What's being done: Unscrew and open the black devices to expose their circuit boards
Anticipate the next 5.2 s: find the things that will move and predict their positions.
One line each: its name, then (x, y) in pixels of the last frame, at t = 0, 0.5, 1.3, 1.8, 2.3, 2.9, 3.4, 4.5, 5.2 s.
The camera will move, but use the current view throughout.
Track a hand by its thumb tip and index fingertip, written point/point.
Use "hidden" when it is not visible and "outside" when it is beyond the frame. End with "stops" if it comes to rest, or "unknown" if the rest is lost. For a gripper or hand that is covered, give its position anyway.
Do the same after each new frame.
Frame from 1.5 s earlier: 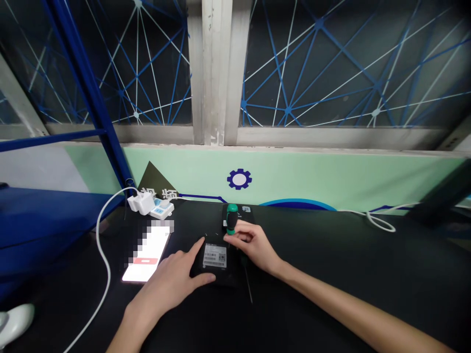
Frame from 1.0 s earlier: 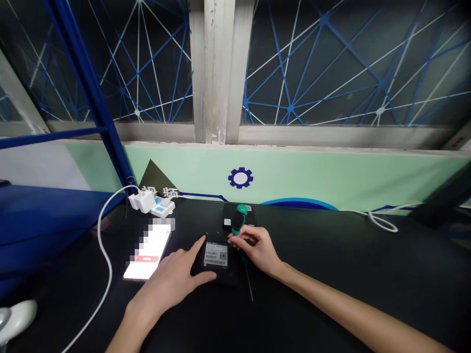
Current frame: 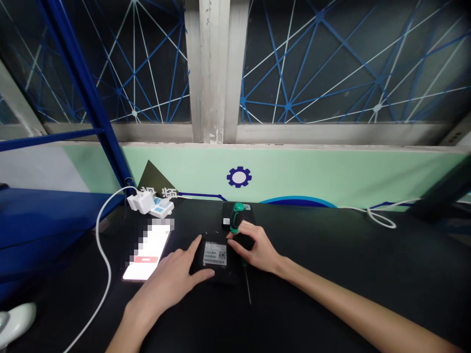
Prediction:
short green and black screwdriver: (236, 221) (236, 220) (236, 225) (236, 224) (237, 222) (237, 222) (239, 224) (240, 222) (249, 219)
left hand: (211, 268)/(199, 236) (212, 268)/(200, 236) (200, 254)/(200, 236) stops
right hand: (229, 241)/(229, 242) (228, 239)/(233, 242) (227, 237)/(232, 244) (229, 236)/(230, 246) (230, 236)/(230, 244) (230, 234)/(228, 244) (228, 237)/(233, 243) (230, 236)/(237, 243) (238, 228)/(236, 236)

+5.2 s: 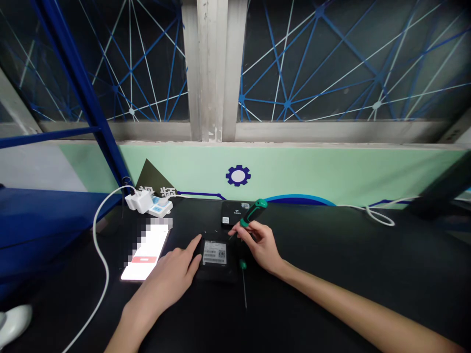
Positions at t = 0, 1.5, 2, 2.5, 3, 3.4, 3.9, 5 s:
short green and black screwdriver: (248, 218) (236, 221) (235, 220) (236, 220) (236, 220) (238, 220) (247, 217) (244, 242)
right hand: (237, 227)/(235, 235) (228, 238)/(235, 243) (228, 238)/(228, 241) (227, 240)/(235, 241) (228, 239)/(231, 242) (229, 236)/(232, 241) (237, 229)/(234, 232) (231, 241)/(230, 243)

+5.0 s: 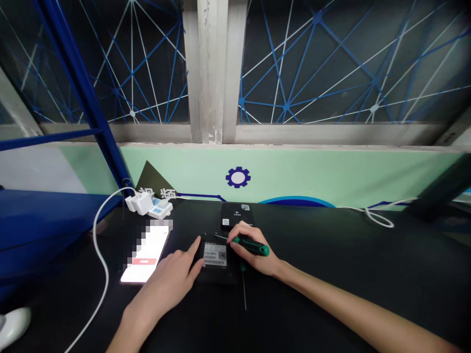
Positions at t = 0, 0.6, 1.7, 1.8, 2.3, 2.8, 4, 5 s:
short green and black screwdriver: (244, 243) (252, 236) (264, 232) (263, 235) (262, 246) (261, 258) (258, 259) (254, 213)
long green and black screwdriver: (243, 271) (243, 271) (243, 271) (243, 271) (243, 271) (243, 271) (249, 269) (258, 261)
black device cover with white label: (216, 257) (216, 257) (219, 268) (219, 268) (222, 262) (222, 263) (222, 259) (222, 257)
black device case: (216, 265) (216, 264) (219, 274) (219, 274) (224, 268) (223, 269) (223, 265) (223, 264)
left hand: (203, 257)/(199, 236) (207, 259)/(196, 250) (207, 259)/(203, 245) (207, 256)/(205, 245) (217, 267)/(214, 241) (223, 285)/(214, 241) (223, 280)/(212, 238) (223, 279)/(211, 237)
right hand: (231, 243)/(230, 245) (239, 231)/(240, 234) (253, 205)/(259, 217) (253, 206)/(255, 216) (253, 217)/(255, 224) (252, 232)/(256, 239) (248, 270)/(241, 243) (256, 203)/(258, 200)

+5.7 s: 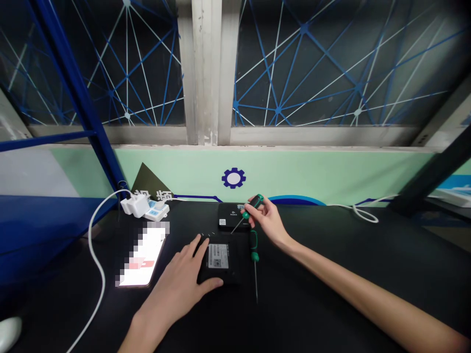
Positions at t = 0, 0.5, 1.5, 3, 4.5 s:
short green and black screwdriver: (248, 213) (241, 210) (239, 210) (238, 210) (247, 254)
right hand: (245, 204)/(250, 203) (234, 209)/(236, 215) (232, 209)/(233, 214) (232, 202)/(234, 212) (232, 230)/(238, 232)

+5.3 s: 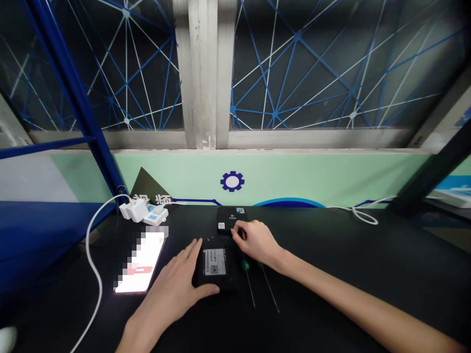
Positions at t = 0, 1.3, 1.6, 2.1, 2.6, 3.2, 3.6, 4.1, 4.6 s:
short green and black screwdriver: (245, 265) (242, 265) (238, 271) stops
black device cover with white label: (216, 263) (216, 263) (217, 261) (217, 262) (225, 228) (231, 223) stops
left hand: (214, 284)/(201, 239) (213, 283)/(200, 240) (194, 256)/(195, 242) (185, 258)/(192, 246) (191, 255)/(194, 247) (189, 257)/(194, 250) (188, 259)/(193, 253) (187, 262)/(190, 265) (187, 263)/(189, 270)
right hand: (235, 231)/(238, 238) (241, 234)/(245, 234) (232, 282)/(226, 248) (234, 293)/(225, 255) (233, 250)/(245, 235) (234, 235)/(247, 230) (226, 261)/(225, 252) (228, 258)/(229, 258) (229, 258)/(229, 258)

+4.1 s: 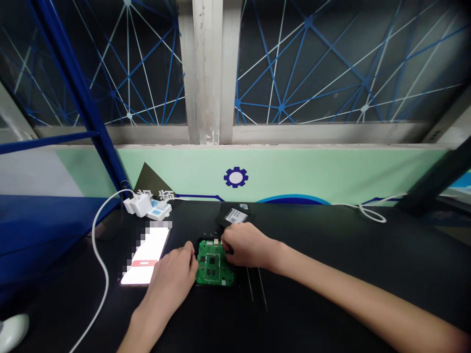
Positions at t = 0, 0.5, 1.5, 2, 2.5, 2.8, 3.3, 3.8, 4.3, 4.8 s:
green circuit board: (215, 264) (216, 263) (220, 252) (235, 235) (235, 236) (235, 237) (232, 248) (222, 255) (216, 256) (214, 257)
right hand: (231, 253)/(232, 253) (232, 253)/(232, 254) (230, 248)/(231, 250) (238, 234)/(238, 237) (236, 236)/(238, 239) (236, 236)/(237, 239) (233, 242)/(235, 243) (230, 251)/(231, 251) (228, 251)/(226, 249) (228, 251)/(226, 250)

